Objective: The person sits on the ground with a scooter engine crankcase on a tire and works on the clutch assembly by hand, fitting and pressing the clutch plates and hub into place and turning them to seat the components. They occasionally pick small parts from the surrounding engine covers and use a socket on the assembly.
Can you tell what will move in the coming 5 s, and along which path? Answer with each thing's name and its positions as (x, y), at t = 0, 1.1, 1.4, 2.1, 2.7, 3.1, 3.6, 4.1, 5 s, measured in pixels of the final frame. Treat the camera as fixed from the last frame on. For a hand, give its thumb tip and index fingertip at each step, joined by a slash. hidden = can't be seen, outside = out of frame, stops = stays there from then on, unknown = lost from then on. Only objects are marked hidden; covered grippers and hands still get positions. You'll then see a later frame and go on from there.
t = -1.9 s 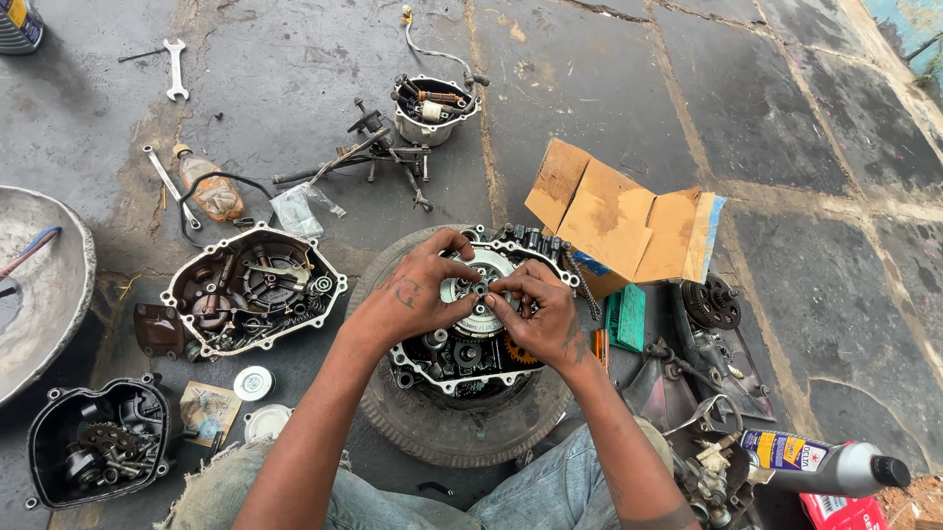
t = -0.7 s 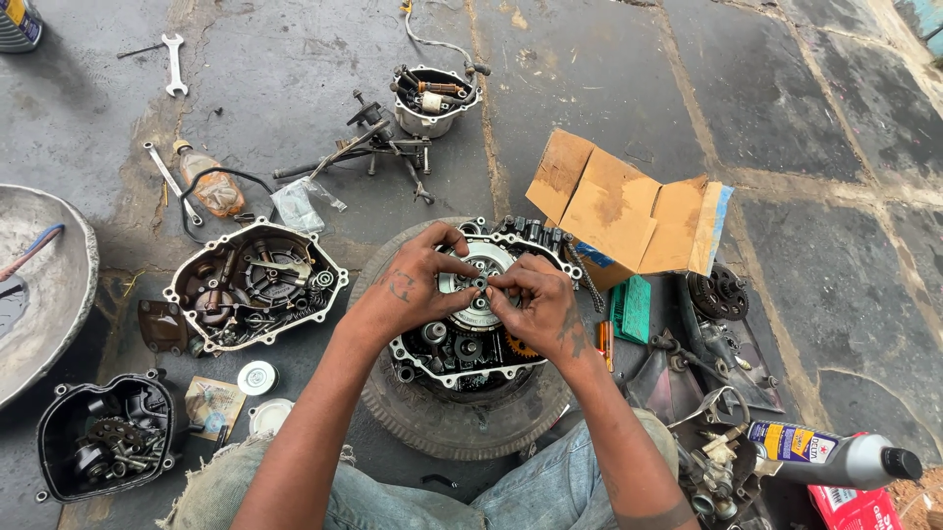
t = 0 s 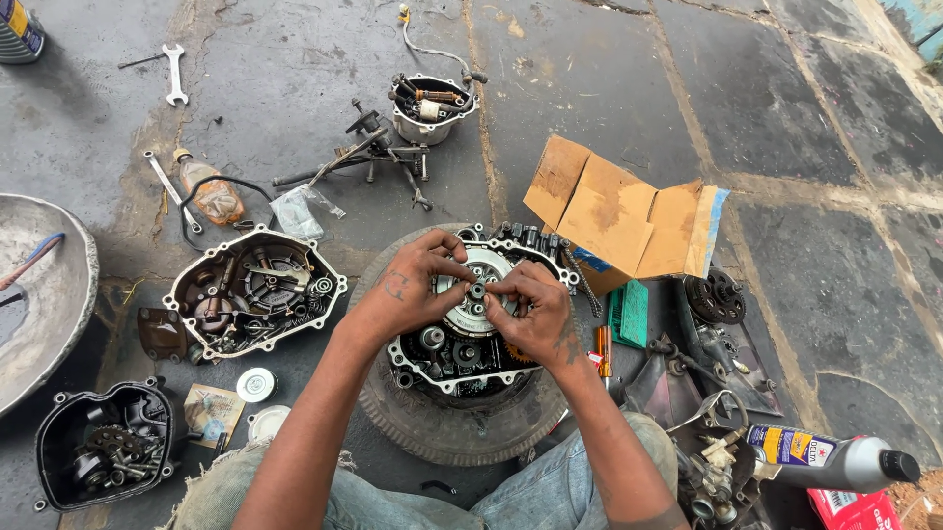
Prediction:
right hand: (489, 300)/(489, 290) (487, 294)/(486, 280) (488, 299)/(488, 285) (472, 322)/(488, 285) (465, 327)/(485, 283) (467, 324)/(486, 286) stops

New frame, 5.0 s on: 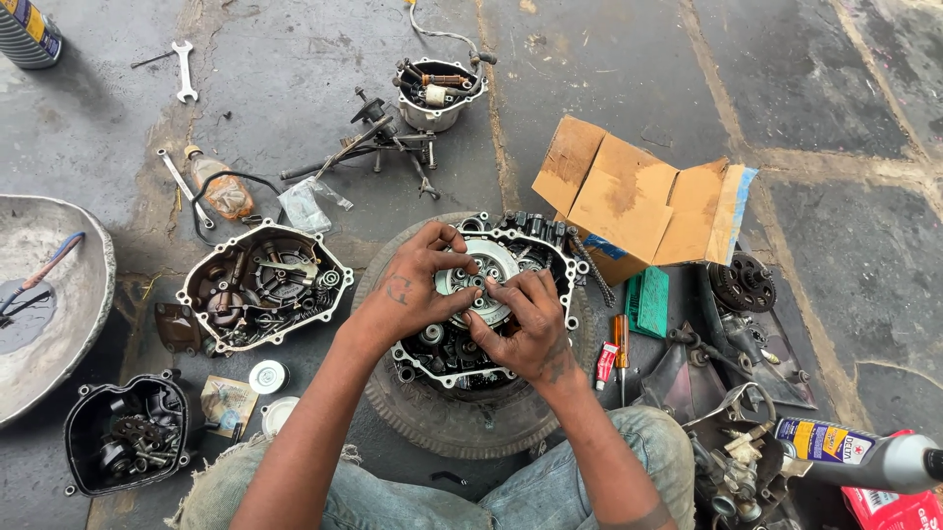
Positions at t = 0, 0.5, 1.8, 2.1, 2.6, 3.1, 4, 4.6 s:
left hand: (476, 296)/(476, 271) (473, 297)/(474, 275) (471, 293)/(476, 272) (472, 295)/(475, 273) (474, 295)/(476, 271) (476, 293)/(473, 277) (462, 281)/(462, 278) (457, 283)/(454, 281)
right hand: (467, 318)/(488, 285) (467, 317)/(486, 283) (466, 317)/(487, 282) (466, 322)/(487, 286) (466, 315)/(486, 288) (466, 314)/(486, 284) (451, 331)/(484, 285) (443, 336)/(481, 285)

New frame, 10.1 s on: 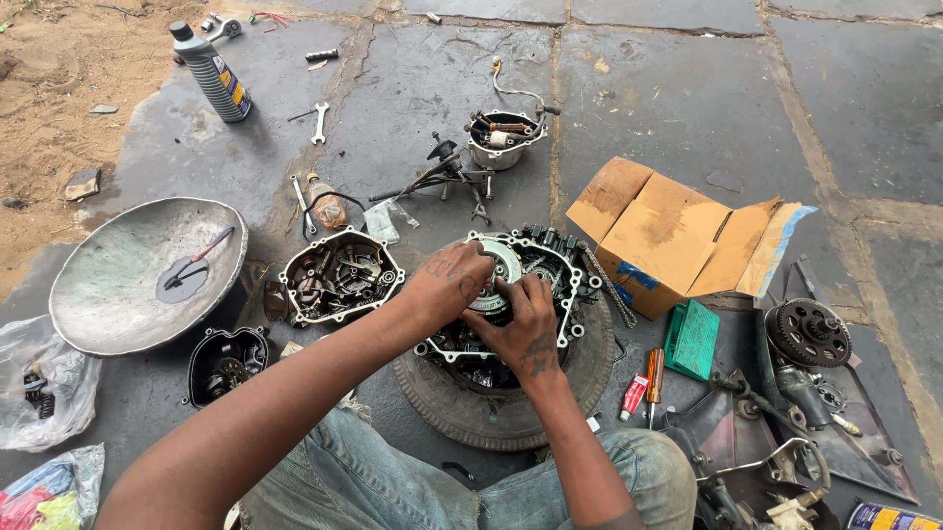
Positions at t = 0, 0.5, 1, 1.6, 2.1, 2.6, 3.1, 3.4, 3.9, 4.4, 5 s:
left hand: (483, 278)/(480, 274) (485, 276)/(485, 273) (489, 275)/(488, 273) (487, 275)/(488, 277) (488, 273)/(489, 270) (502, 278)/(503, 275) (501, 269)/(503, 268) (472, 267)/(479, 263) (486, 279)/(482, 275) (465, 278)/(457, 264) (488, 285)/(489, 283)

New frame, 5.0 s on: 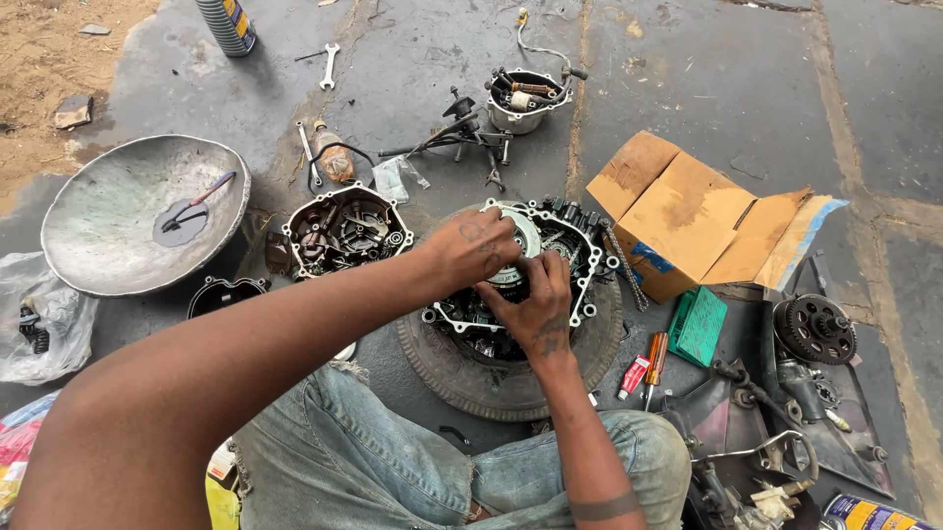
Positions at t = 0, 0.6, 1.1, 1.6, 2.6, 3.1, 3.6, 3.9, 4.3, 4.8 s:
left hand: (501, 256)/(502, 253) (514, 238)/(510, 243) (506, 247)/(503, 244) (495, 247)/(497, 240) (494, 255)/(506, 246) (493, 253)/(506, 248) (497, 248)/(502, 243) (500, 251)/(502, 242) (502, 246)/(501, 244) (507, 235)/(504, 235)

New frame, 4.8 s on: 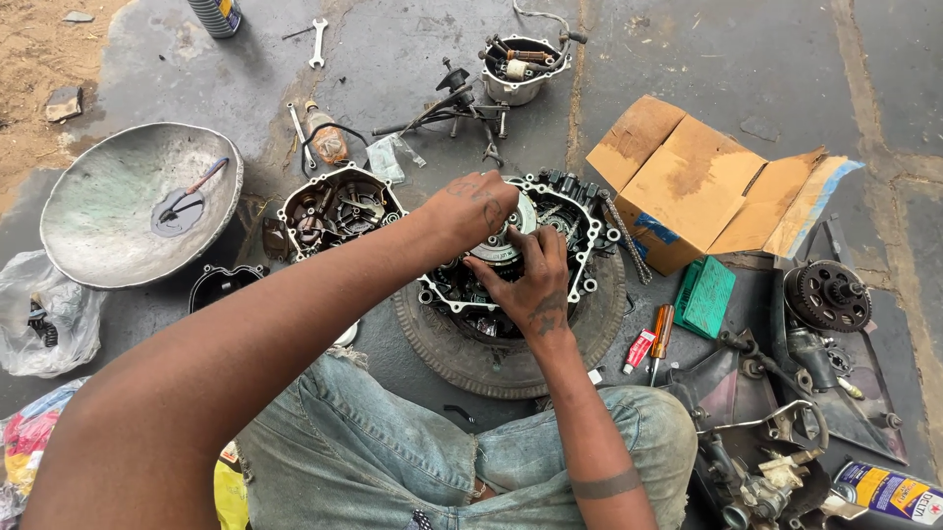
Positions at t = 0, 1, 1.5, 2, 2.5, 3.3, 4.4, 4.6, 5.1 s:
left hand: (502, 209)/(500, 208) (509, 198)/(504, 188) (499, 212)/(493, 207) (500, 228)/(497, 226) (507, 228)/(501, 226) (472, 223)/(465, 209) (490, 285)/(500, 216) (493, 278)/(489, 231) (492, 276)/(496, 219)
right hand: (469, 263)/(509, 236) (478, 260)/(510, 249) (467, 272)/(509, 246) (479, 272)/(511, 245) (481, 272)/(510, 249) (494, 258)/(509, 235) (513, 249)/(520, 232) stops

